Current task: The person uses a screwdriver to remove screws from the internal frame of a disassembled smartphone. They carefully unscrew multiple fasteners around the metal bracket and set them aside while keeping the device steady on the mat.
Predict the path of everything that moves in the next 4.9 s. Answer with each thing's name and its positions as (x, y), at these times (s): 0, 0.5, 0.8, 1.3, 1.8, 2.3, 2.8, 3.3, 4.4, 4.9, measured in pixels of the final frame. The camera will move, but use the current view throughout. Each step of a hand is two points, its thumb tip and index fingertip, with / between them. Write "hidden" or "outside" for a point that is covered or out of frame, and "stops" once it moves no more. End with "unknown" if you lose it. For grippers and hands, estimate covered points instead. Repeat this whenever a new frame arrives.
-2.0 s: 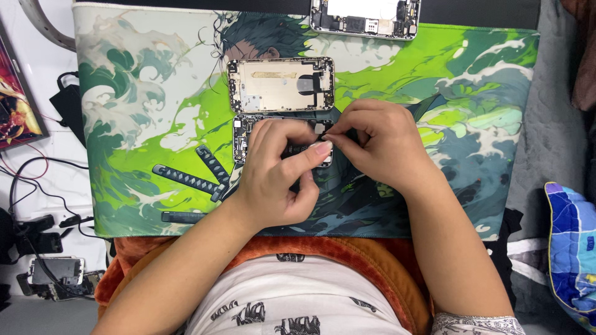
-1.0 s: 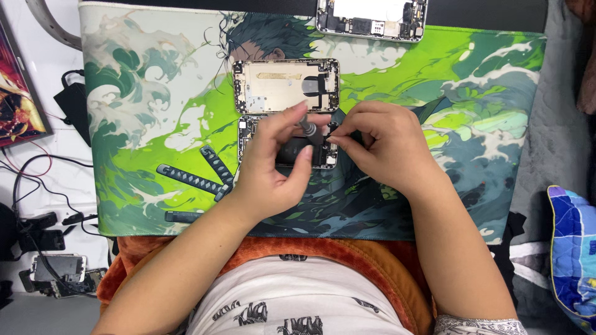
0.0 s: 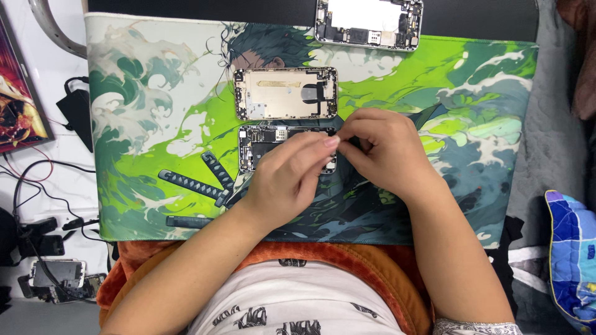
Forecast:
left hand: (326, 159)/(329, 143) (322, 154)/(312, 126) (323, 155)/(317, 128) (325, 155)/(324, 135) (325, 153)/(323, 135) (326, 156)/(325, 136) (320, 152)/(307, 125) (324, 155)/(316, 127) unknown

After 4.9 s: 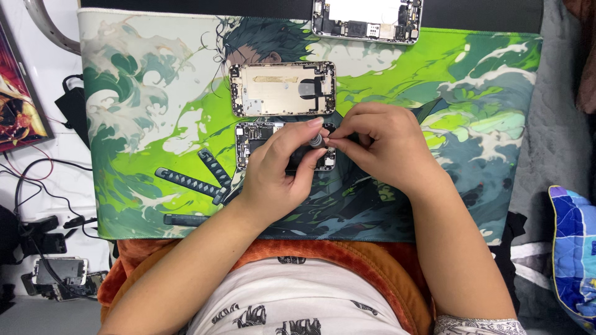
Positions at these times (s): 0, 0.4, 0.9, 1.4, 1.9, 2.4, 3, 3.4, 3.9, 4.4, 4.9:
gray precision screwdriver: (317, 140) (318, 141) (318, 142) (317, 143) (307, 136) (302, 138) (305, 134) (309, 137) (306, 135) (309, 139) (305, 140)
left hand: (322, 149)/(315, 123) (323, 150)/(316, 124) (323, 150)/(317, 124) (323, 151)/(319, 127) (315, 146)/(296, 113) (312, 149)/(284, 121) (317, 147)/(297, 113) (320, 149)/(305, 118) (316, 147)/(301, 116) (318, 148)/(294, 123) (315, 152)/(287, 125)
right hand: (333, 143)/(337, 137) (334, 142)/(338, 136) (334, 142)/(337, 136) (335, 143)/(338, 137) (331, 148)/(334, 141) (332, 148)/(335, 141) (345, 128)/(355, 122) (345, 127)/(354, 120) (343, 132)/(349, 125) (328, 151)/(331, 140) (328, 149)/(331, 141)

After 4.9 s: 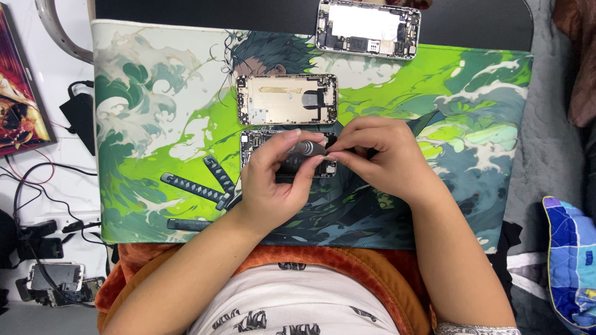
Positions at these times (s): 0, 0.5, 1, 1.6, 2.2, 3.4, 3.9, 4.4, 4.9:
gray precision screwdriver: (310, 149) (307, 149) (309, 164) (320, 177) (331, 190) (330, 187) stops
left hand: (319, 160)/(294, 134) (314, 161)/(289, 133) (322, 175)/(305, 151) (320, 203)/(340, 193) (318, 211)/(346, 198) (323, 207)/(349, 198) (320, 206)/(352, 197) (328, 199)/(350, 194) (317, 204)/(348, 193)
right hand: (332, 157)/(334, 150) (332, 157)/(336, 150) (341, 149)/(346, 141) (336, 153)/(341, 146) stops

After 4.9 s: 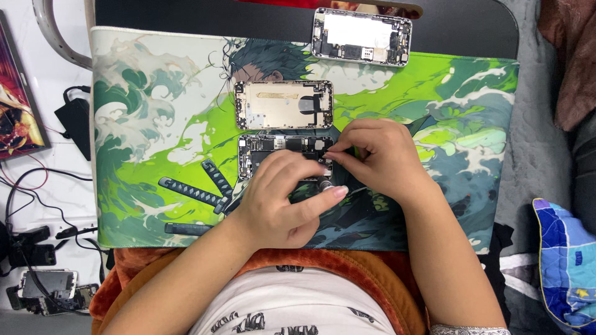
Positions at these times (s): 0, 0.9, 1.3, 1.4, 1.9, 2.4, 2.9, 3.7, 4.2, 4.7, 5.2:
gray precision screwdriver: (325, 185) (313, 171) (306, 165) (299, 161) (302, 162) (207, 106) (186, 36) (238, 57) (237, 57) (264, 78) (279, 79)
left hand: (313, 205)/(343, 193) (320, 178)/(313, 158) (315, 176)/(301, 151) (310, 171)/(287, 141) (312, 173)/(287, 147) (228, 121)/(172, 79) (207, 44)/(142, 13) (255, 73)/(208, 24) (254, 71)/(207, 24) (279, 94)/(248, 51) (291, 96)/(268, 53)
right hand: (332, 156)/(337, 150) (332, 154)/(336, 149) (332, 155)/(336, 149) (330, 162)/(331, 155) (327, 171)/(328, 164) (327, 147)/(335, 142) (292, 115)/(303, 113) (289, 117)/(298, 112) (291, 120)/(298, 113) (354, 53)/(353, 76) (332, 77)/(339, 82)

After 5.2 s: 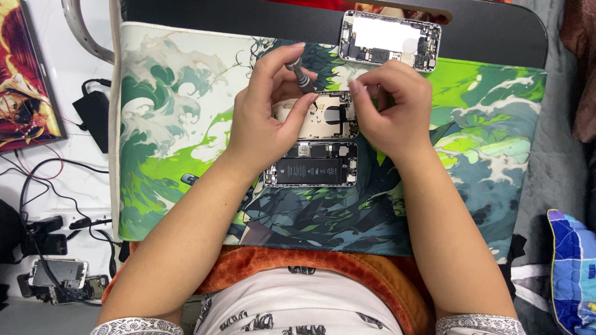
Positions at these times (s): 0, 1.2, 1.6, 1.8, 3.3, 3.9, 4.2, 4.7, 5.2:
gray precision screwdriver: (304, 80) (326, 106) (330, 123) (353, 147) hidden hidden hidden (286, 79) (307, 89)
left hand: (313, 97)/(297, 54) (330, 117)/(333, 85) (339, 141)/(330, 105) (358, 162)/(364, 131) (366, 167)/(382, 174) (368, 188)/(375, 182) (362, 162)/(381, 159) (296, 93)/(272, 52) (316, 103)/(303, 63)
right hand: (352, 81)/(359, 86) (329, 121)/(335, 110) (366, 131)/(379, 125) (362, 147)/(375, 134) (360, 145)/(371, 132) (366, 142)/(369, 131) (364, 148)/(370, 130) (354, 117)/(364, 116) (338, 122)/(340, 119)

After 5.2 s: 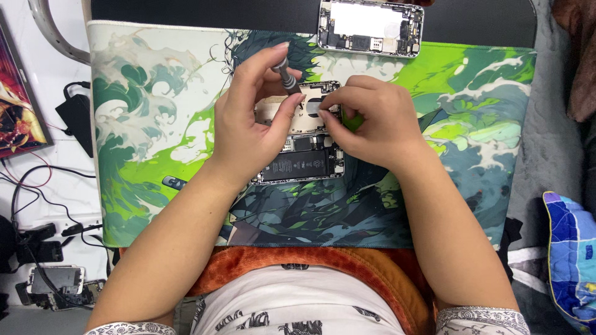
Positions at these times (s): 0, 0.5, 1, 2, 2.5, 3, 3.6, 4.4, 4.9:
gray precision screwdriver: (289, 81) (285, 81) (289, 85) (302, 98) (302, 111) (341, 146) hidden hidden (346, 175)
left hand: (300, 95)/(281, 55) (301, 96)/(270, 55) (302, 99)/(280, 56) (310, 107)/(301, 76) (317, 125)/(295, 86) (348, 161)/(347, 130) (360, 178)/(366, 160) (338, 172)/(359, 180) (366, 203)/(351, 199)
right hand: (324, 114)/(326, 110) (307, 114)/(313, 108) (309, 113)/(315, 107) (314, 116)/(316, 104) (353, 102)/(364, 102) (350, 132)/(362, 120) (352, 134)/(363, 120) stops

